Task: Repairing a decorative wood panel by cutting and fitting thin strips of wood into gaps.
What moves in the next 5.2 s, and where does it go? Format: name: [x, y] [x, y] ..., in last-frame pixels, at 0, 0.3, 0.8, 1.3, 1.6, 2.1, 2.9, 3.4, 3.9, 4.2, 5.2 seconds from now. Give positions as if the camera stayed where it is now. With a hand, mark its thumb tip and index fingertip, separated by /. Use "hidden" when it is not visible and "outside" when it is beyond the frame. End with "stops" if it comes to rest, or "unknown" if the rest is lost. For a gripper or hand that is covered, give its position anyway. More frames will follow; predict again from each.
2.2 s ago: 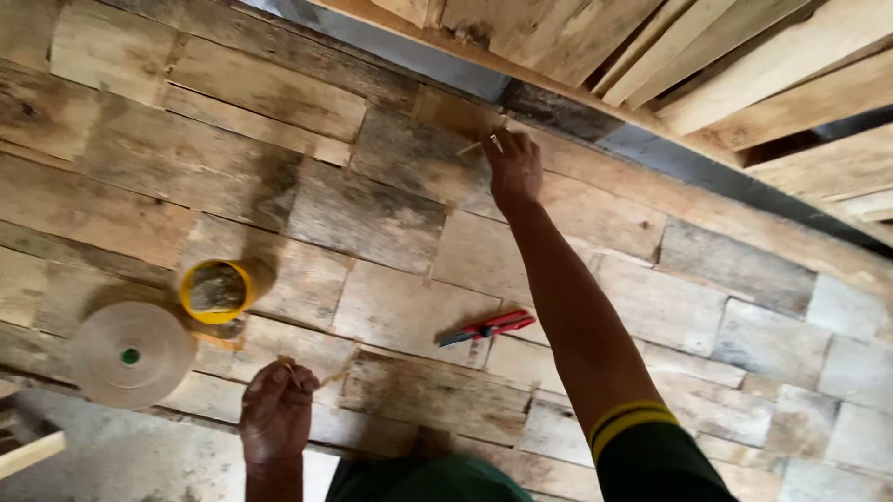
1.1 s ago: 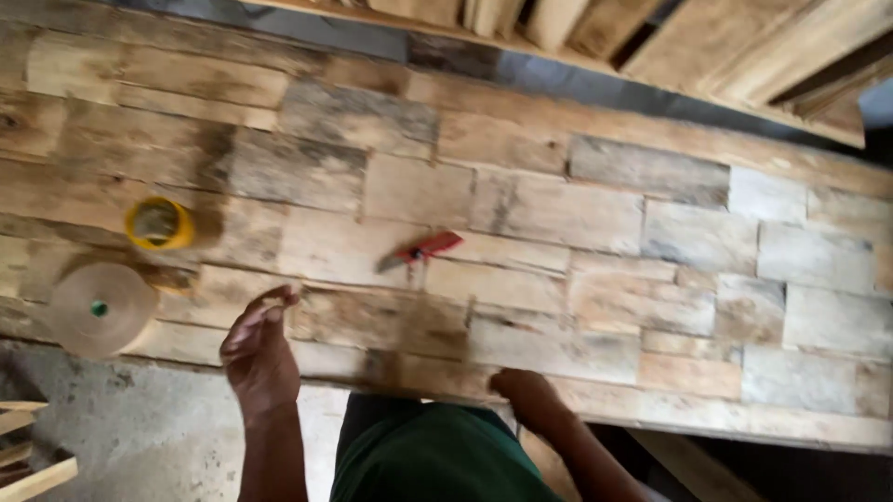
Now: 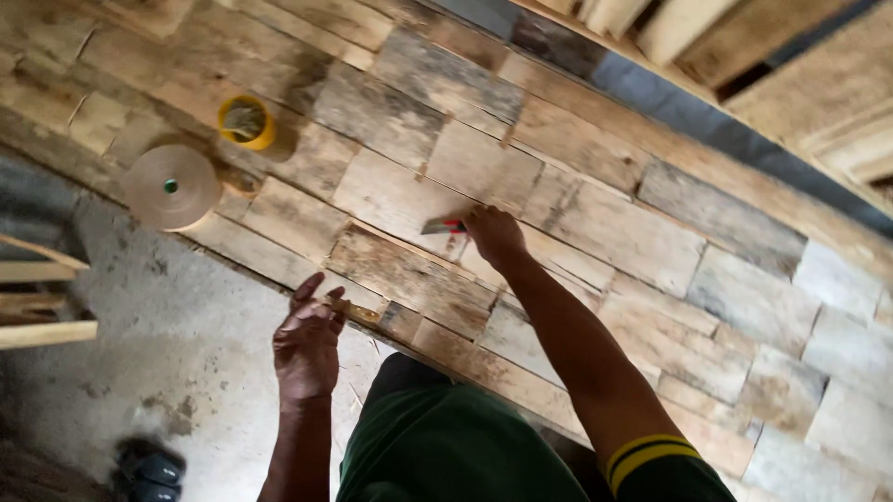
red utility knife: [452, 226] [453, 222] [407, 198] [415, 210] stops
strip of brown paper tape: [349, 308] [338, 289] [384, 223] [485, 229] [509, 254] [521, 285] [525, 238] [515, 232] stops
left hand: [320, 313]/[325, 307] [330, 298]/[326, 288] [387, 233]/[389, 233] [482, 240]/[486, 232] [505, 264]/[507, 253] [479, 220]/[504, 217] [518, 250]/[516, 254] [512, 230]/[507, 240] [518, 225]/[508, 239] [513, 229]/[507, 240] [520, 227]/[495, 239]
right hand: [470, 232]/[471, 225] [464, 230]/[470, 223] [420, 208]/[418, 185] [496, 234]/[493, 220] [519, 254]/[523, 250] [537, 293]/[542, 293] [537, 224]/[538, 225] [523, 220]/[524, 218] [522, 219]/[525, 217] [520, 219]/[526, 217] [524, 216]/[539, 203]

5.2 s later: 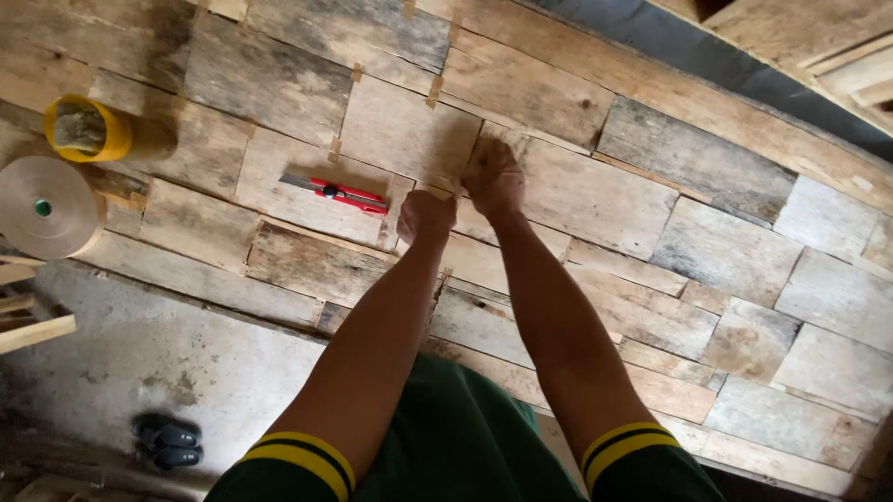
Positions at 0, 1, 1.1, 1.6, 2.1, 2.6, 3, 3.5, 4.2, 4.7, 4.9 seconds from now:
red utility knife: [338, 194] [336, 182] [330, 189] [415, 140] [482, 197] [471, 198] [525, 217] [503, 197] [522, 220] stops
strip of brown paper tape: [458, 194] hidden hidden [436, 190] [446, 194] [443, 204] [424, 223] [379, 219] [381, 212] [354, 250] [393, 203]
left hand: [457, 193]/[432, 208] [448, 197]/[435, 204] [444, 194]/[432, 202] [443, 191]/[436, 203] [443, 200]/[446, 211] [444, 198]/[444, 203] [422, 188]/[423, 189] [341, 195]/[378, 199] [333, 200]/[376, 201] [338, 172]/[372, 175] [380, 202]/[387, 202]
right hand: [464, 176]/[479, 160] [354, 199]/[351, 172] [350, 197]/[348, 179] [435, 160]/[436, 152] [494, 211]/[495, 194] [485, 210]/[487, 198] [520, 224]/[532, 221] [483, 225]/[482, 218] [385, 214]/[388, 209] [368, 254]/[365, 249] [401, 198]/[403, 195]

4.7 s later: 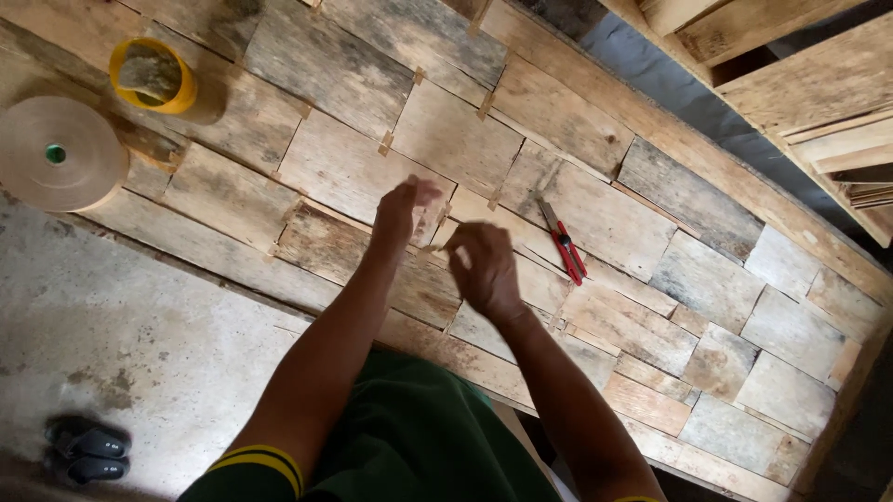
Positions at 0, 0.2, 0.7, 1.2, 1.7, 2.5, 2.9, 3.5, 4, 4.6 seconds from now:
red utility knife: [564, 243] [564, 243] [564, 243] [564, 243] [564, 243] [564, 243] [564, 243] [564, 232] [487, 200] [498, 215]
strip of brown paper tape: [437, 250] [462, 211] [459, 188] [457, 186] [456, 185] [453, 182] [458, 197] [454, 204] [453, 209] [439, 215]
left hand: [411, 177]/[433, 183] [447, 209]/[447, 210] [461, 188]/[454, 200] [455, 188]/[444, 200] [455, 188]/[440, 198] [447, 194]/[434, 197] [450, 188]/[443, 205] [458, 196]/[454, 202] [454, 200]/[455, 205] [443, 194]/[445, 193]
right hand: [448, 255]/[450, 249] [476, 206]/[478, 204] [467, 182]/[468, 182] [461, 181]/[463, 178] [455, 182]/[462, 178] [459, 167]/[482, 153] [525, 199]/[532, 191] [560, 244]/[571, 237] [500, 210]/[502, 199] [516, 226]/[516, 214]

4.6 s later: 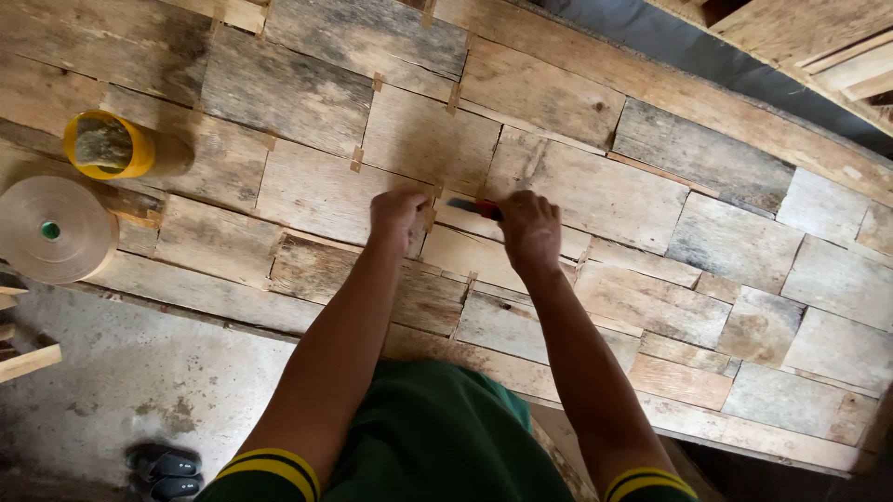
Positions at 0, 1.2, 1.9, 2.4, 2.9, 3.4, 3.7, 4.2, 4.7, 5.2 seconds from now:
red utility knife: [483, 209] [505, 295] stops
strip of brown paper tape: [423, 218] [505, 233] [505, 197] [508, 145] [503, 130] [501, 127] [502, 128] [506, 133] [502, 133] [492, 138]
left hand: [423, 196]/[425, 194] [486, 210]/[504, 227] [475, 159]/[477, 147] [499, 156]/[496, 155] [498, 135]/[497, 145] [494, 137]/[498, 147] [494, 139]/[497, 151] [496, 127]/[499, 146] [508, 137]/[500, 150] [484, 141]/[488, 149]
right hand: [500, 220]/[498, 207] [525, 224]/[523, 215] [511, 214]/[515, 210] [517, 133]/[523, 134] [508, 114]/[511, 114] [508, 113]/[511, 112] [513, 108]/[533, 84] [513, 105]/[533, 99] [504, 129]/[528, 94] [521, 155]/[528, 127]

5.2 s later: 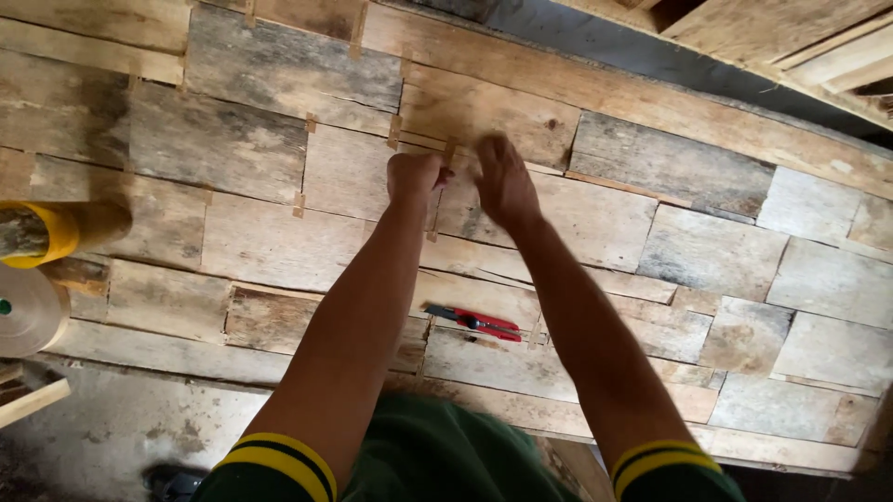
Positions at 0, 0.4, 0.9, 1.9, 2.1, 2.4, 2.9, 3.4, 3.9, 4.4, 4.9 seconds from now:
red utility knife: [474, 322] [467, 314] [500, 275] [472, 154] [483, 161] [504, 242] [494, 330] [511, 334] stops
strip of brown paper tape: [448, 155] [446, 147] [446, 149] [443, 156] [441, 162] [436, 157] [487, 227] [561, 288] [580, 276] [627, 230] [599, 176]
left hand: [440, 159]/[445, 168] [443, 155]/[444, 157] [443, 157]/[438, 161] [441, 155]/[444, 158] [438, 153]/[440, 155] [427, 146]/[430, 149] [482, 234]/[482, 226] [547, 289]/[548, 285] [566, 270]/[566, 264] [549, 181]/[578, 159] [548, 174]/[576, 157]
right hand: [473, 179]/[476, 150] [468, 336]/[476, 303] [500, 278]/[500, 276] [484, 157]/[489, 156] [500, 166]/[505, 163] [505, 239]/[513, 243] [500, 335]/[500, 330] [573, 301]/[569, 286] [593, 283]/[605, 282] [634, 229]/[640, 222] [606, 178]/[602, 173]

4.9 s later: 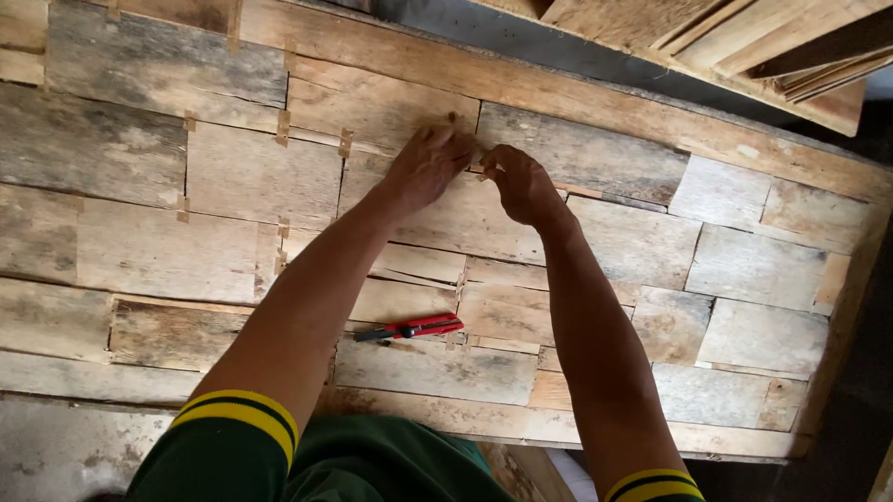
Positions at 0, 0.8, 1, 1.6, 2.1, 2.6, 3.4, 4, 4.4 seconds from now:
left hand: [447, 170]/[473, 151] [455, 167]/[479, 152] [453, 169]/[480, 152] [451, 161]/[472, 160] [471, 164]/[469, 158] [467, 163]/[471, 159] [442, 156]/[464, 148] [445, 217]/[440, 179] [448, 217]/[444, 181]
right hand: [490, 169]/[486, 164] [596, 168]/[584, 161] [656, 176]/[655, 170] [643, 177]/[645, 174] [564, 167]/[547, 165] [467, 181]/[467, 185] [491, 167]/[481, 161] stops

